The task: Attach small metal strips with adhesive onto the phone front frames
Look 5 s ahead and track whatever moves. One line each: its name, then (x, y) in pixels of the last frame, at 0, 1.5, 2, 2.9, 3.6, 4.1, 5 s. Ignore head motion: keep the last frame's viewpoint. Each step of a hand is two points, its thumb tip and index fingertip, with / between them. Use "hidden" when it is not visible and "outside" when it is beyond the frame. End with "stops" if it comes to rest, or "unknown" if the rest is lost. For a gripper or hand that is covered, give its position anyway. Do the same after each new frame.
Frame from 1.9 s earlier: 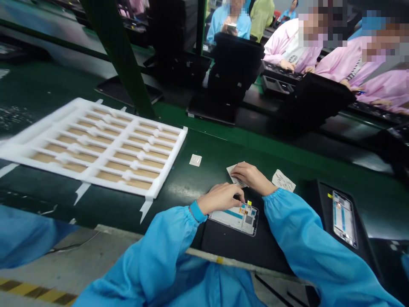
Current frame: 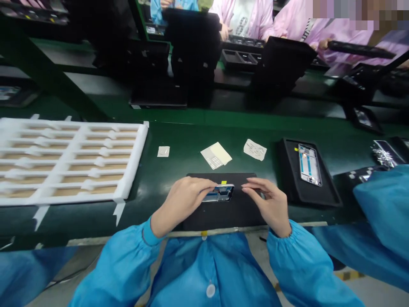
phone front frame with blue strips: (211, 192) (207, 204) (208, 203) (209, 203) (209, 203) (211, 203) outside
left hand: (212, 188)/(217, 186) (204, 205)/(207, 204) (203, 205)/(207, 203) (204, 206)/(208, 203) (204, 206)/(208, 204) (204, 206)/(210, 201) outside
right hand: (245, 188)/(247, 180) (215, 201)/(211, 198) (218, 207)/(210, 196) (218, 205)/(210, 201) (221, 209)/(207, 203) (217, 208)/(211, 189) (252, 196)/(252, 189)

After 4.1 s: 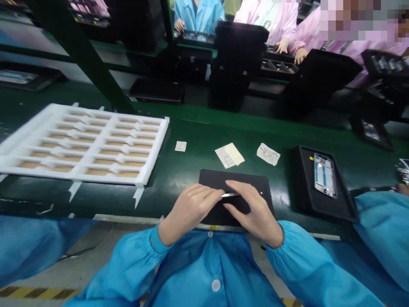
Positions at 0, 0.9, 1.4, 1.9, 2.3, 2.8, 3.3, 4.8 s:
phone front frame with blue strips: (225, 196) (37, 154) hidden hidden hidden hidden hidden hidden
phone front frame with blue strips: (325, 175) (325, 175) (325, 175) (326, 172) (328, 170) (234, 182) (232, 192) (234, 196)
black tray: (326, 183) (326, 183) (326, 183) (326, 183) (326, 183) (329, 179) (258, 103) (216, 93)
left hand: (218, 199)/(223, 194) (28, 150)/(29, 147) unknown
right hand: (230, 202)/(226, 183) (265, 195)/(264, 190) unknown

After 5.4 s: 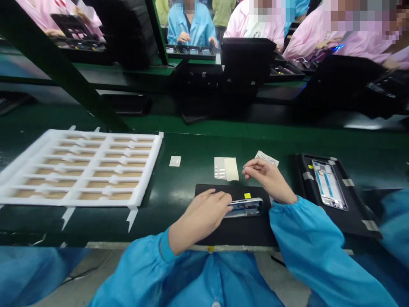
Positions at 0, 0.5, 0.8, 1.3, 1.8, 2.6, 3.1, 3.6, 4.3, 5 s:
phone front frame with blue strips: (236, 208) (227, 210) (226, 208) (228, 207) (228, 207) (220, 209) (214, 205) (213, 204) (224, 206) (221, 208)
left hand: (231, 207)/(228, 207) (228, 210)/(232, 196) (227, 201)/(231, 201) (234, 210)/(237, 210) (233, 209)/(236, 209) (223, 200)/(230, 201) (218, 190)/(222, 192) (219, 191)/(222, 193) (220, 211)/(227, 203) (214, 214)/(219, 209)
right hand: (243, 169)/(244, 169) (236, 204)/(235, 204) (238, 208)/(236, 200) (249, 212)/(253, 216) (252, 213)/(243, 211) (245, 187)/(241, 184) (218, 167)/(215, 170) (241, 168)/(240, 171) (246, 213)/(244, 214) (225, 210)/(223, 213)

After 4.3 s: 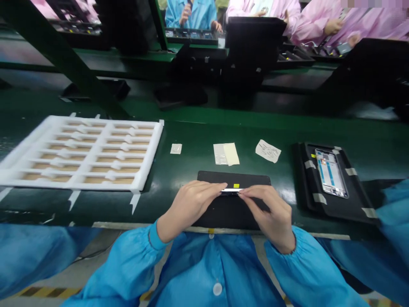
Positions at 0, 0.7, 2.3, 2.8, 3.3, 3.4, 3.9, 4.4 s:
phone front frame with blue strips: (224, 191) (217, 194) (31, 167) hidden hidden hidden hidden hidden
phone front frame with blue strips: (331, 173) (331, 173) hidden (326, 169) (326, 170) (326, 171) (225, 198) (217, 199)
black tray with tape patches: (334, 182) (334, 182) (334, 182) (334, 182) (334, 182) (334, 182) (338, 181) (242, 104)
left hand: (219, 194)/(226, 187) (214, 197)/(218, 192) (18, 157)/(19, 162) unknown
right hand: (245, 196)/(243, 197) (224, 193)/(222, 196) (267, 185)/(266, 184) (318, 179)/(327, 176) unknown

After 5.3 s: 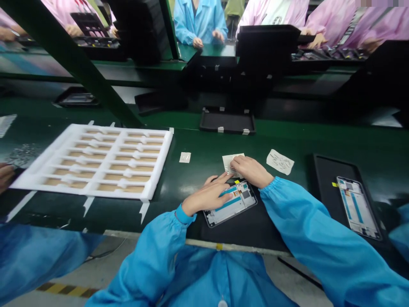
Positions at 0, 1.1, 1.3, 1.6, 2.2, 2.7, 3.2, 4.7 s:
phone front frame with blue strips: (230, 204) (231, 200) (230, 200) (230, 199) (237, 203) (240, 208) (240, 209) (223, 200)
left hand: (233, 196)/(232, 195) (231, 198)/(230, 200) (227, 201)/(223, 204) (229, 201)/(232, 192) (230, 204)/(233, 204) (238, 208)/(239, 210) (232, 212)/(242, 210) (230, 188)/(233, 190)
right hand: (235, 166)/(232, 170) (239, 147)/(239, 149) (244, 166)/(246, 166) (244, 198)/(248, 199) (250, 205)/(253, 206) (253, 210)/(251, 213) (254, 214)/(244, 210) (237, 159)/(235, 162)

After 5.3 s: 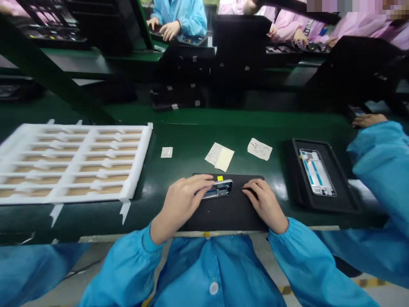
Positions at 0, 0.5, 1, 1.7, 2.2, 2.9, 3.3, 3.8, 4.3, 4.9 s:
phone front frame with blue strips: (209, 189) (212, 195) (202, 200) (202, 202) (202, 202) (204, 203) (206, 206) (203, 205) (205, 201) (202, 207)
left hand: (209, 186)/(215, 185) (199, 200)/(210, 192) (196, 203)/(205, 200) (199, 205)/(204, 202) (198, 206)/(204, 203) (198, 208)/(206, 205) (197, 211)/(205, 208) (198, 208)/(204, 206) (197, 203)/(205, 202) (193, 210)/(201, 205)
right hand: (246, 189)/(242, 189) (236, 195)/(234, 197) (219, 196)/(212, 199) (211, 201)/(207, 198) (212, 204)/(207, 200) (220, 213)/(205, 204) (216, 206)/(208, 205) (215, 208)/(202, 204) (217, 210)/(203, 206) (249, 197)/(250, 184)

